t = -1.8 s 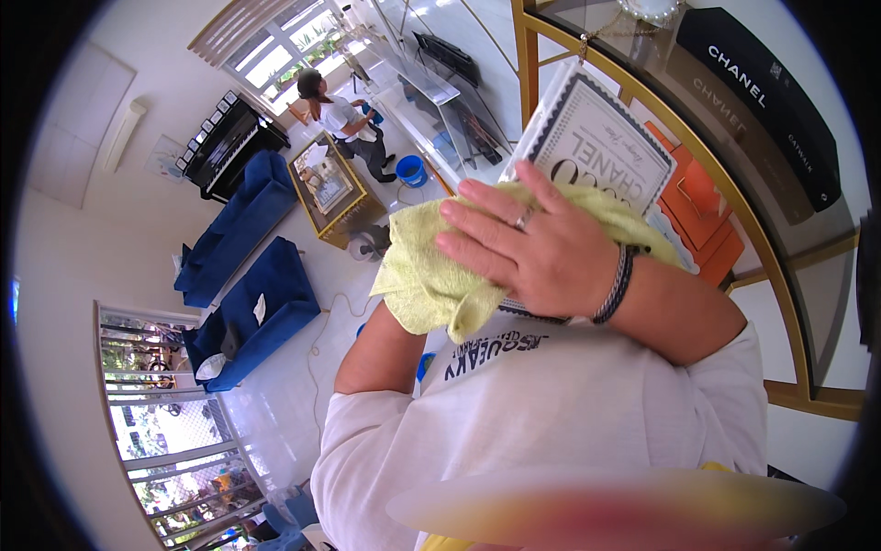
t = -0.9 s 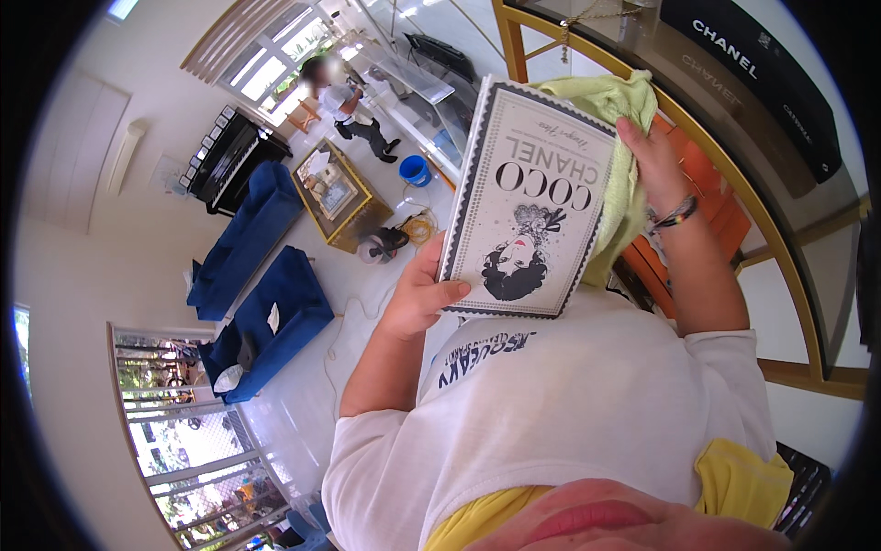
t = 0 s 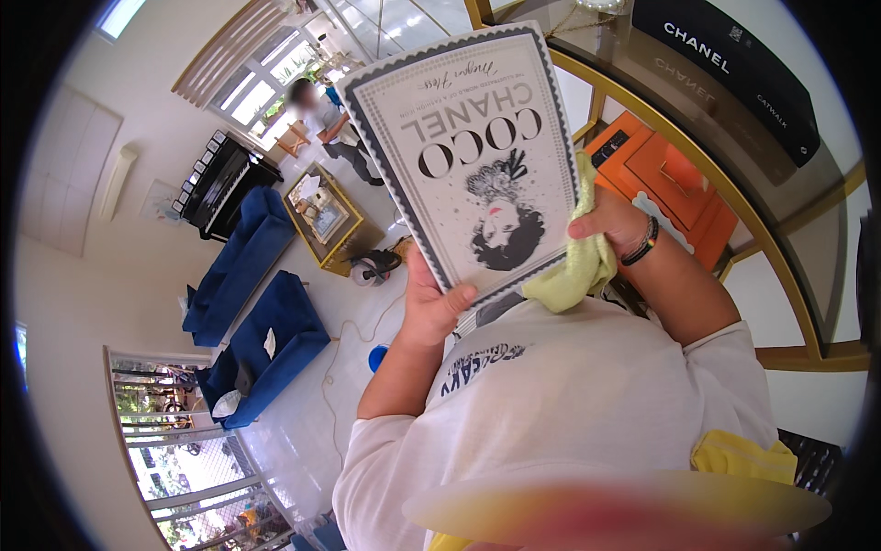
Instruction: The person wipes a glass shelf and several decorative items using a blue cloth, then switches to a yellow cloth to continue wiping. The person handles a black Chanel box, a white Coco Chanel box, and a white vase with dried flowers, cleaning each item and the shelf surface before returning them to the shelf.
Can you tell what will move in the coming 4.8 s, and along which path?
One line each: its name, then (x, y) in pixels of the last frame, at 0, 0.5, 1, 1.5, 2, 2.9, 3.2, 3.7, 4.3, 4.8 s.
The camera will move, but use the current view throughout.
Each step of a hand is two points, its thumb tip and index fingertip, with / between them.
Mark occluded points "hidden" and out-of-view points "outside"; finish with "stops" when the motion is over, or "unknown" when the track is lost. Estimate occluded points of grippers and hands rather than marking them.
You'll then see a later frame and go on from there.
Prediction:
white Coco Chanel book-style box: (471, 165) (486, 240) (447, 207) (454, 177) (450, 220) (515, 248) (523, 255) (529, 243) (626, 105) (646, 106)
light yellow-green cloth: (578, 255) (584, 214) (568, 245) (571, 180) (507, 182) (501, 147) (498, 135) (712, 280) (829, 274) (848, 264)
left hand: (466, 294)/(443, 216) (414, 230)/(439, 206) (378, 241)/(387, 203) (425, 231)/(409, 185) (426, 246)/(416, 209) (413, 268)/(443, 219) (422, 268)/(455, 214) (424, 243)/(457, 184) (495, 99)/(526, 67) (521, 55)/(580, 49)
right hand: (570, 231)/(537, 189) (574, 238)/(546, 201) (539, 237)/(546, 230) (477, 200)/(476, 141) (496, 231)/(491, 161) (567, 146)/(522, 126) (566, 140)/(521, 107) (731, 182)/(690, 132) unknown

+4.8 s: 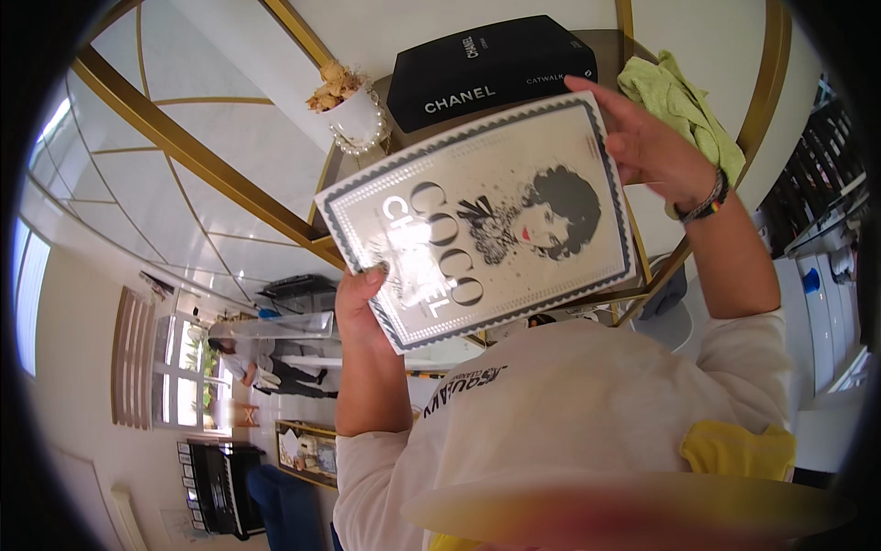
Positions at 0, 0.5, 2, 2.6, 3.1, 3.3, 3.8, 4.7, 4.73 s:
white Coco Chanel book-style box: (482, 223) (478, 284) (469, 55) (479, 46) stops
left hand: (373, 276)/(399, 217) (379, 238)/(438, 215) (410, 106)/(391, 76) (423, 81)/(407, 80) (422, 80)/(407, 73) (421, 81)/(409, 75) (418, 86)/(390, 74) (423, 111)/(400, 101) (424, 111)/(400, 100)
right hand: (604, 134)/(572, 89) (540, 245)/(498, 207) (562, 64)/(564, 36) (552, 51)/(544, 28) (548, 50)/(545, 26) (548, 50)/(542, 27) (559, 40)/(568, 21) (573, 56)/(576, 47) (573, 56)/(576, 47)

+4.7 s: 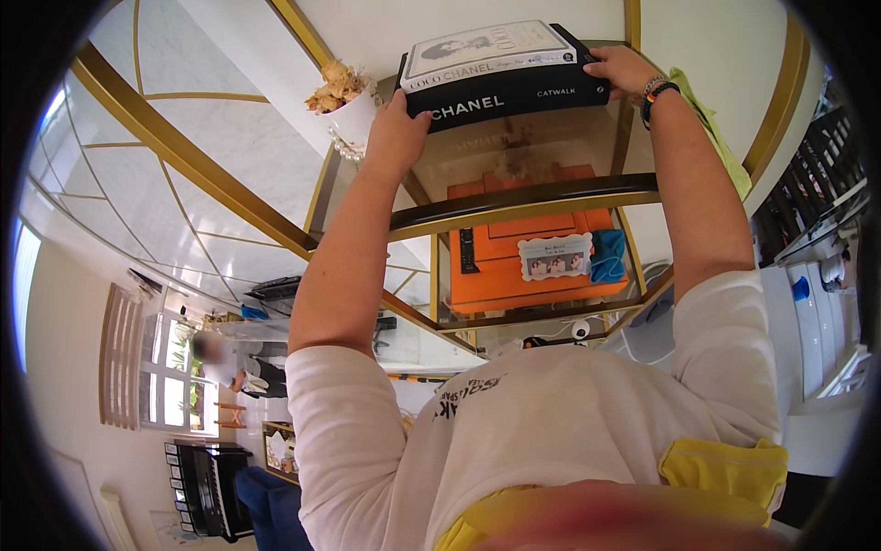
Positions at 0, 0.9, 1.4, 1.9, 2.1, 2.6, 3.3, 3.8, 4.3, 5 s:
light yellow-green cloth: (710, 128) (710, 128) (710, 128) (710, 128) (710, 128) (684, 152) (681, 148) (680, 142) (631, 120) (391, 319)
white vase with dried flowers and pearl chain: (350, 113) (350, 113) (350, 113) (350, 113) (350, 113) (359, 107) (360, 112) (353, 108) (329, 148) (317, 280)
left hand: (429, 113)/(403, 100) (431, 106)/(412, 93) (432, 108)/(403, 87) (440, 130)/(397, 101) (404, 161)/(379, 130) (338, 119)/(315, 104) (370, 105)/(343, 99) (368, 104)/(335, 104) (306, 176)/(283, 149) (330, 336)/(292, 274)
right hand: (583, 64)/(586, 55) (567, 51)/(580, 58) (565, 48)/(578, 63) (565, 39)/(570, 39) (629, 39)/(628, 7) (673, 129)/(670, 94) (678, 115)/(688, 100) (677, 114)/(687, 102) (668, 118)/(679, 94) (364, 268)/(347, 211)

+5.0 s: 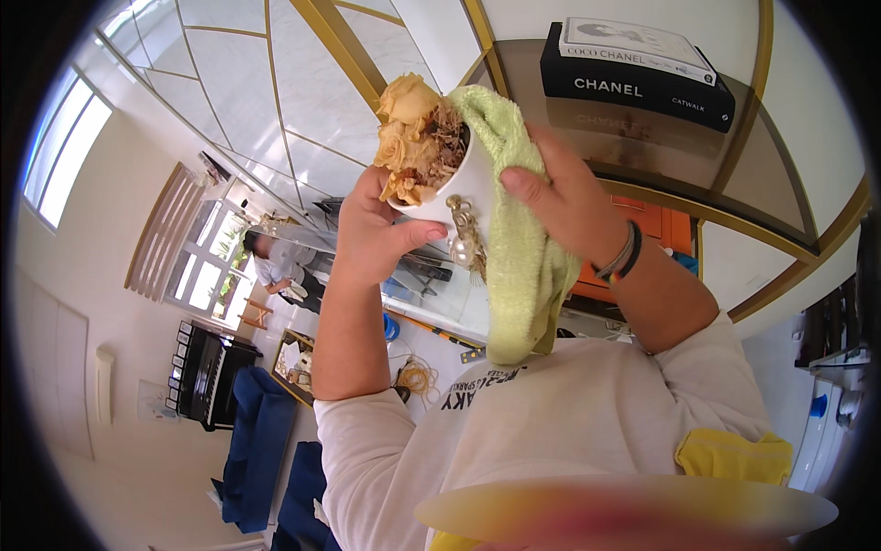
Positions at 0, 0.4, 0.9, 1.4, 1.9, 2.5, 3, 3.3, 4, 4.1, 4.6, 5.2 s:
light yellow-green cloth: (523, 227) (511, 179) (566, 223) (523, 288) (533, 318) (524, 333) (508, 328) (484, 317) (495, 327) (515, 313) (432, 238) (459, 277)
white vase with dried flowers and pearl chain: (447, 176) (431, 155) (417, 207) (450, 270) (462, 276) (490, 277) (482, 254) (464, 245) (362, 289) (356, 295) (401, 318) (411, 344)
left hand: (442, 232)/(417, 166) (435, 205)/(399, 146) (392, 259)/(364, 171) (431, 338)/(410, 238) (448, 335)/(424, 254) (465, 339)/(434, 294) (453, 302)/(406, 240) (462, 308)/(374, 241) (347, 332)/(332, 267) (338, 347)/(328, 273) (382, 369)/(347, 244) (364, 319)/(367, 266)
right hand: (500, 180)/(493, 129) (521, 246)/(499, 228) (597, 231)/(595, 178) (497, 223)/(470, 220) (527, 228)/(479, 258) (519, 234)/(468, 263) (517, 227)/(468, 250) (505, 231)/(463, 240) (523, 354)/(483, 304) (558, 336)/(509, 274) (440, 248)/(418, 245) (494, 307)/(465, 272)

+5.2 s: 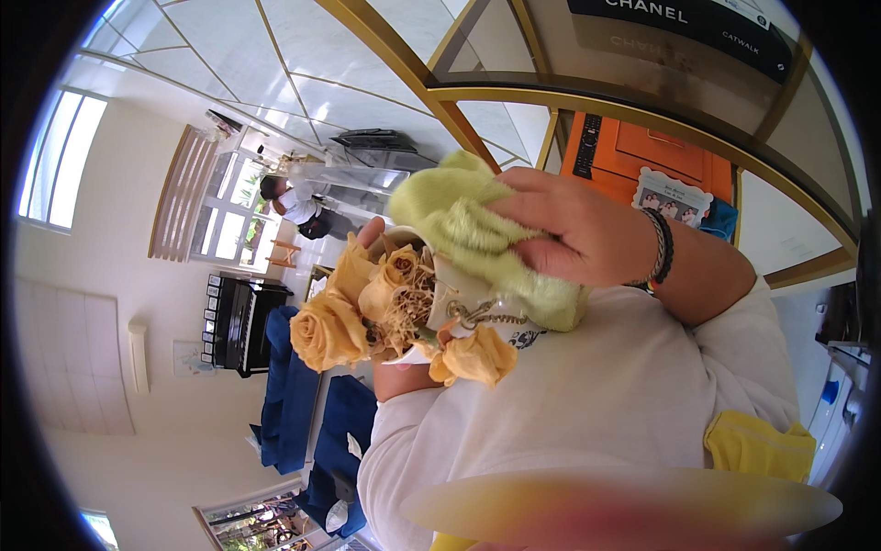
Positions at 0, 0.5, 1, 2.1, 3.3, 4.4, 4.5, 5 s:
light yellow-green cloth: (475, 227) (558, 286) (537, 260) (462, 249) (502, 167) (529, 207) (543, 210) (696, 247)
white vase with dried flowers and pearl chain: (420, 310) (486, 231) (485, 187) (405, 305) (442, 248) (452, 191) (463, 191) (640, 130)
left hand: (367, 281)/(369, 217) (463, 301)/(431, 152) (467, 240)/(415, 195) (357, 291)/(389, 250) (371, 235)/(402, 206) (386, 180)/(428, 155) (389, 175)/(430, 149) (517, 11)/(579, 18)
right hand: (519, 260)/(483, 219) (556, 177)/(499, 205) (543, 145)/(485, 162) (498, 307)/(463, 234) (524, 189)/(510, 161) (545, 261)/(517, 242) (568, 254)/(549, 240) (700, 237)/(704, 230)

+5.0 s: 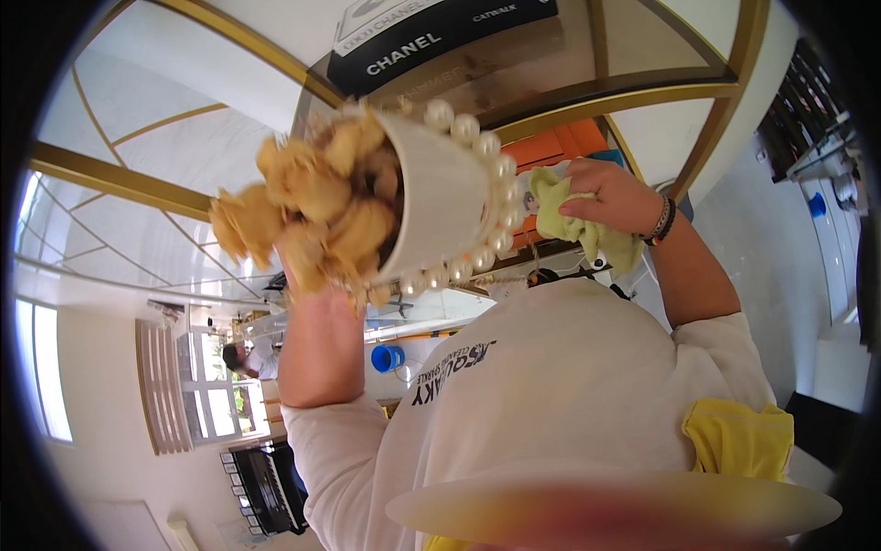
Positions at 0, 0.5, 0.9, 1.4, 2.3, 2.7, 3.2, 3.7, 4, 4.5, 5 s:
light yellow-green cloth: (578, 220) (686, 147) (684, 66) (664, 57) (625, 16) stops
white vase with dried flowers and pearl chain: (406, 196) outside outside hidden outside outside outside outside outside outside outside
right hand: (567, 214)/(570, 204) (711, 99)/(708, 76) outside (601, 5)/outside outside outside unknown

